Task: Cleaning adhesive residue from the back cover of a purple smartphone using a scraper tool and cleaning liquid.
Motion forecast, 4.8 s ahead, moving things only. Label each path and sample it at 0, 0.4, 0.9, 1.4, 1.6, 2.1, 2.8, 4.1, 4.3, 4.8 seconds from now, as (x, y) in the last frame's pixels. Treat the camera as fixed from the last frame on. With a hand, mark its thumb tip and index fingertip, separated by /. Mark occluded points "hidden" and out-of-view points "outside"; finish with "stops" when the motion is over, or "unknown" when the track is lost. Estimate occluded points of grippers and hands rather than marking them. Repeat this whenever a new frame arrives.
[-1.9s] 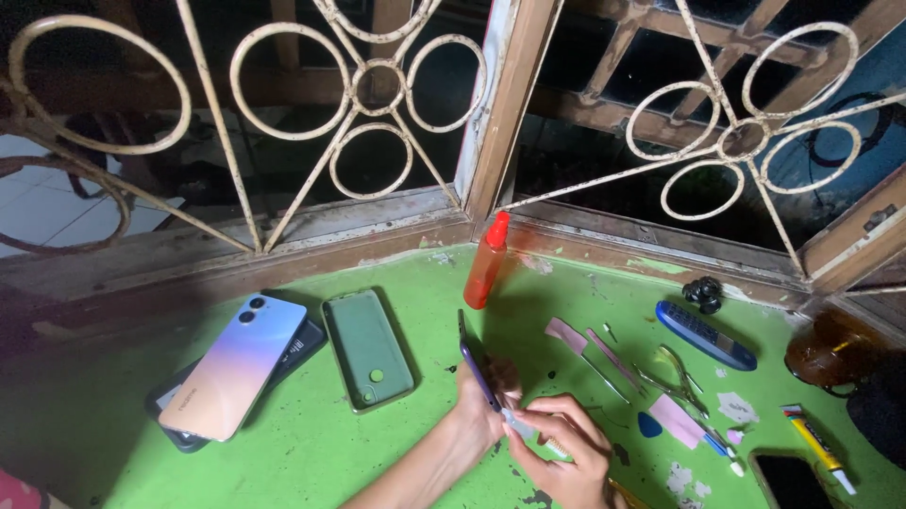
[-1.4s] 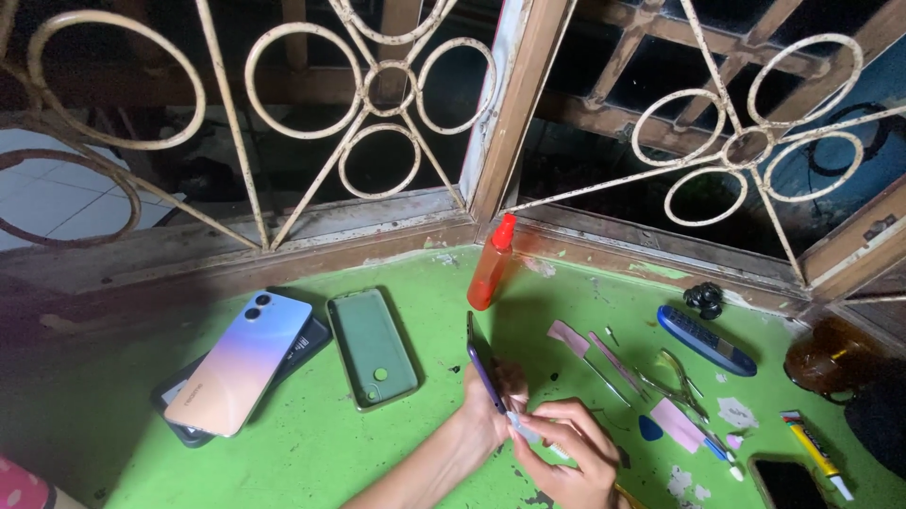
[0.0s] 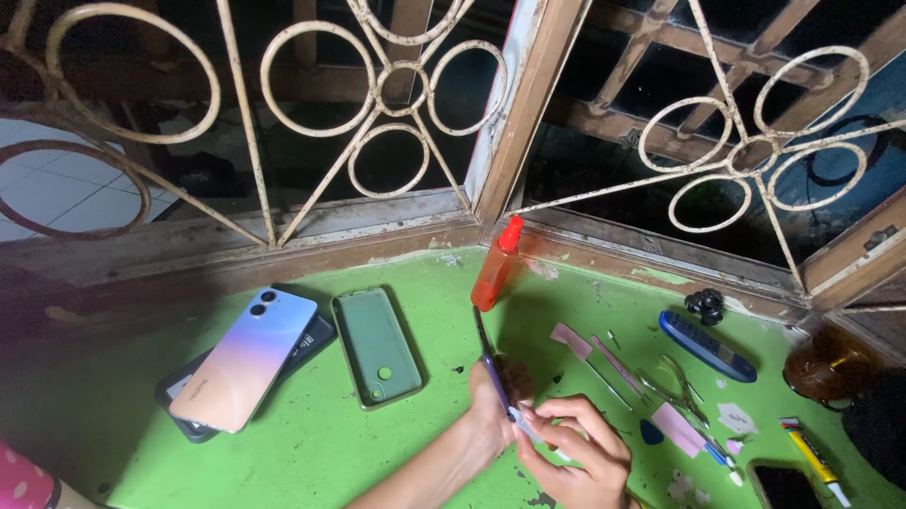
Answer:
purple smartphone: (493, 368) (492, 364) (494, 369) (497, 365) (495, 366) (482, 362) (471, 359) (491, 356) (489, 358) (486, 362)
small translucent plastic scraper: (525, 424) (525, 420) (527, 407) (533, 399) (555, 360) (556, 356) (557, 361) stops
left hand: (445, 372)/(448, 387) (428, 380)/(434, 397) (463, 362)/(482, 382) (480, 349)/(507, 371) (478, 347)/(508, 372) (481, 351)/(494, 366) (474, 342)/(479, 360) (453, 336)/(494, 356) (453, 331)/(485, 362) (452, 325)/(480, 352)
right hand: (519, 423)/(521, 416) (517, 424)/(523, 413) (518, 412)/(526, 399) (523, 401)/(528, 387) (549, 374)/(549, 356) (550, 366)/(553, 353) (554, 363)/(583, 338) (509, 418)/(532, 403) (516, 423)/(524, 429) (514, 438)/(519, 448)

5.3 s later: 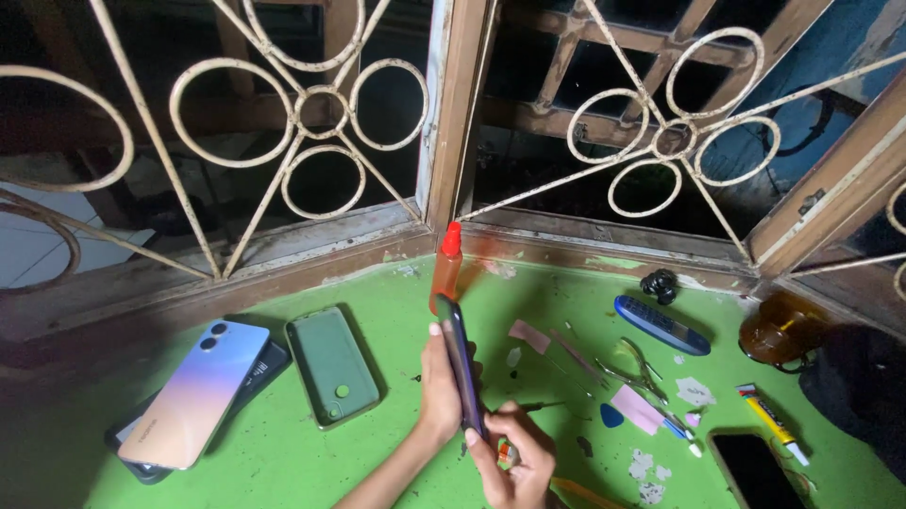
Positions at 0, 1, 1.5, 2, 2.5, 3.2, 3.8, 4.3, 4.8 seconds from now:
purple smartphone: (462, 368) (454, 368) (454, 371) (446, 361) (453, 365) (454, 363) (461, 368) (469, 376) (480, 390)
small translucent plastic scraper: (514, 356) (514, 356) (514, 361) (512, 360) (484, 405) (476, 427) (486, 423) (485, 420) (499, 405)
left hand: (433, 327)/(471, 360) (433, 322)/(460, 360) (433, 321)/(456, 367) (424, 318)/(453, 357) (430, 319)/(457, 364) (427, 317)/(454, 370) (439, 322)/(458, 374) (449, 327)/(470, 376) (471, 339)/(485, 376)
right hand: (473, 435)/(475, 437) (516, 384)/(521, 351) (512, 377)/(515, 363) (516, 376)/(518, 354) (500, 426)/(491, 397) (493, 451)/(490, 430) (498, 453)/(495, 432) (499, 447)/(495, 424) (506, 435)/(505, 410)

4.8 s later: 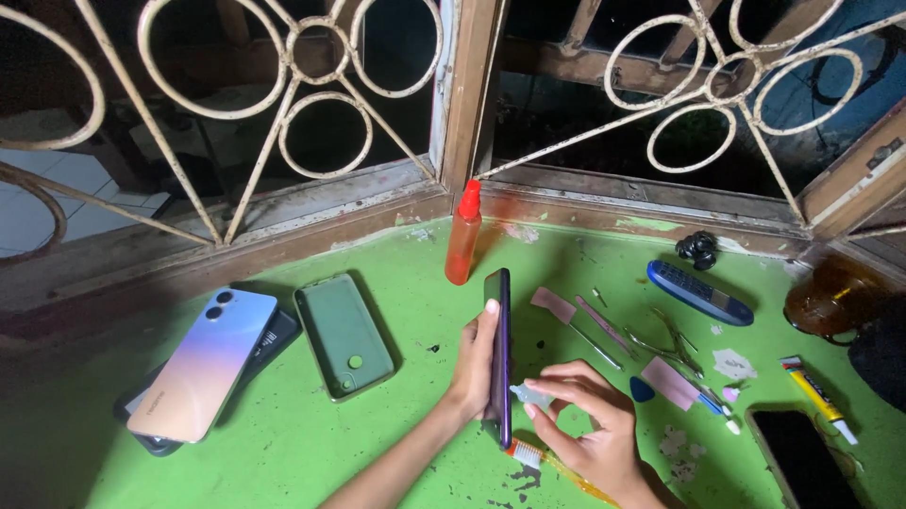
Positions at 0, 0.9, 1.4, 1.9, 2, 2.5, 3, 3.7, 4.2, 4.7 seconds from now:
purple smartphone: (500, 361) (509, 372) (513, 380) (514, 388) (515, 389) (519, 393) (520, 394) (491, 356) (490, 344) (467, 335)
small translucent plastic scraper: (529, 396) (546, 372) (550, 366) (563, 352) (568, 349) (582, 337) (583, 326) (556, 328) stops
left hand: (490, 307)/(505, 346) (508, 319)/(515, 341) (516, 326)/(526, 356) (523, 335)/(529, 363) (525, 336)/(531, 362) (532, 341)/(533, 368) (536, 343)/(536, 373) (495, 306)/(507, 341) (479, 296)/(501, 328) (448, 294)/(461, 318)
right hand: (528, 410)/(527, 384) (543, 386)/(546, 364) (547, 378)/(548, 357) (557, 363)/(561, 344) (561, 360)/(565, 341) (575, 347)/(578, 329) (576, 341)/(582, 320) (551, 339)/(551, 324) (570, 329)/(569, 333) (503, 400)/(505, 407)

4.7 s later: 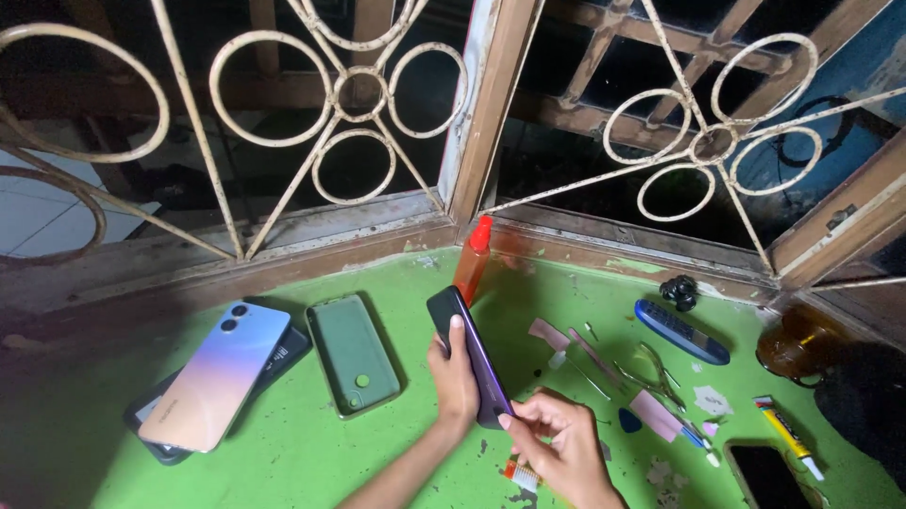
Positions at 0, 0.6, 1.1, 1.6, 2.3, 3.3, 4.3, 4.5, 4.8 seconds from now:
purple smartphone: (471, 359) (476, 362) (509, 383) (516, 387) (519, 385) (505, 427) (496, 414) (488, 406) (491, 402)
small translucent plastic scraper: (556, 359) (556, 359) (556, 359) (556, 359) (556, 359) (556, 359) (556, 360) (558, 359) (565, 393)
left hand: (455, 320)/(465, 343) (467, 324)/(477, 338) (506, 340)/(511, 346) (488, 341)/(512, 361) (496, 359)/(515, 354) (474, 361)/(486, 397) (465, 353)/(478, 390) (456, 347)/(469, 386) (456, 343)/(472, 380)
right hand: (505, 424)/(506, 431) (496, 401)/(497, 402) (505, 366)/(507, 379) (524, 347)/(516, 357) (551, 375)/(527, 338) (583, 371)/(600, 339) (540, 376)/(545, 345) (547, 366)/(546, 354) (553, 411)/(555, 368)

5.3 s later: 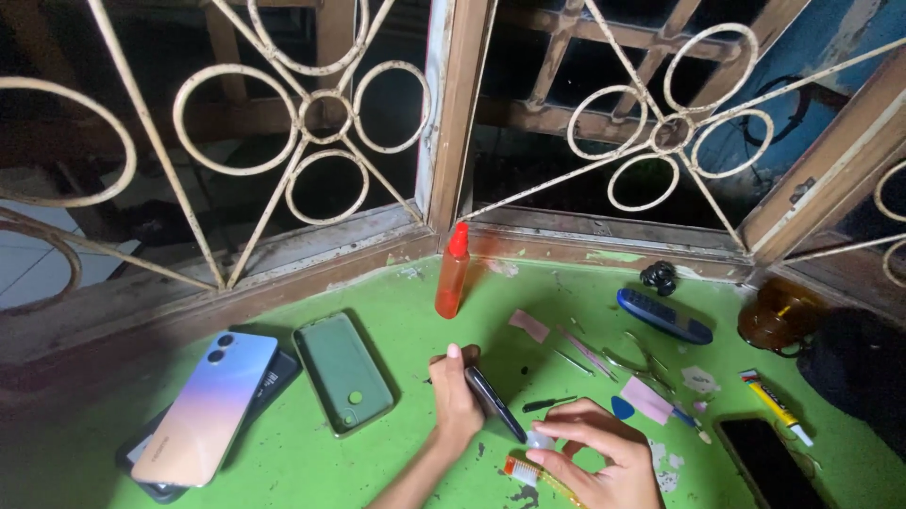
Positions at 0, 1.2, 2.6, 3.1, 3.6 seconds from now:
purple smartphone: (493, 404) (507, 408) (492, 404) (489, 391) (445, 374)
small translucent plastic scraper: (538, 440) (555, 441) (554, 431) (560, 346) (540, 355)
left hand: (453, 352)/(471, 389) (463, 356)/(479, 392) (509, 392)/(496, 405) (441, 341)/(471, 379) (397, 334)/(430, 342)
right hand: (530, 457)/(533, 429) (548, 457)/(545, 428) (550, 444)/(543, 416) (559, 360)/(558, 346) (536, 373)/(545, 343)

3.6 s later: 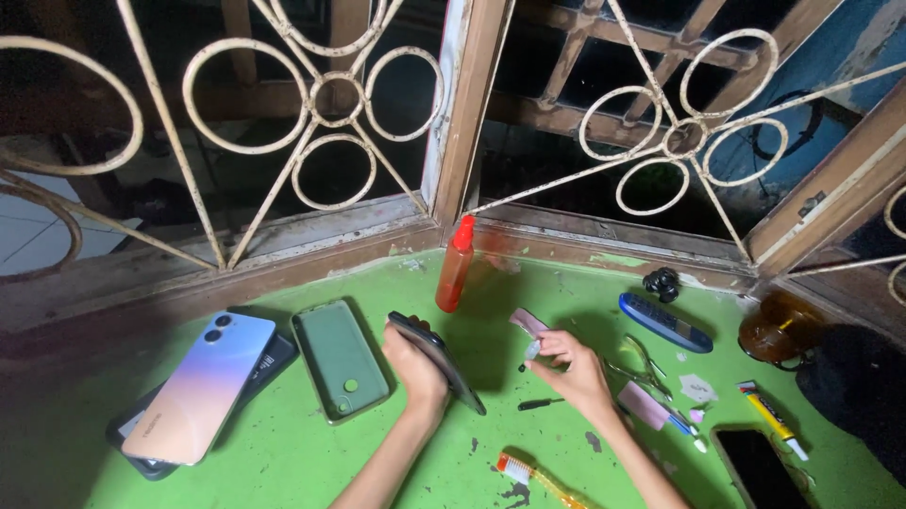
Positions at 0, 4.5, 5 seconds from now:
purple smartphone: (437, 362) hidden (502, 468)

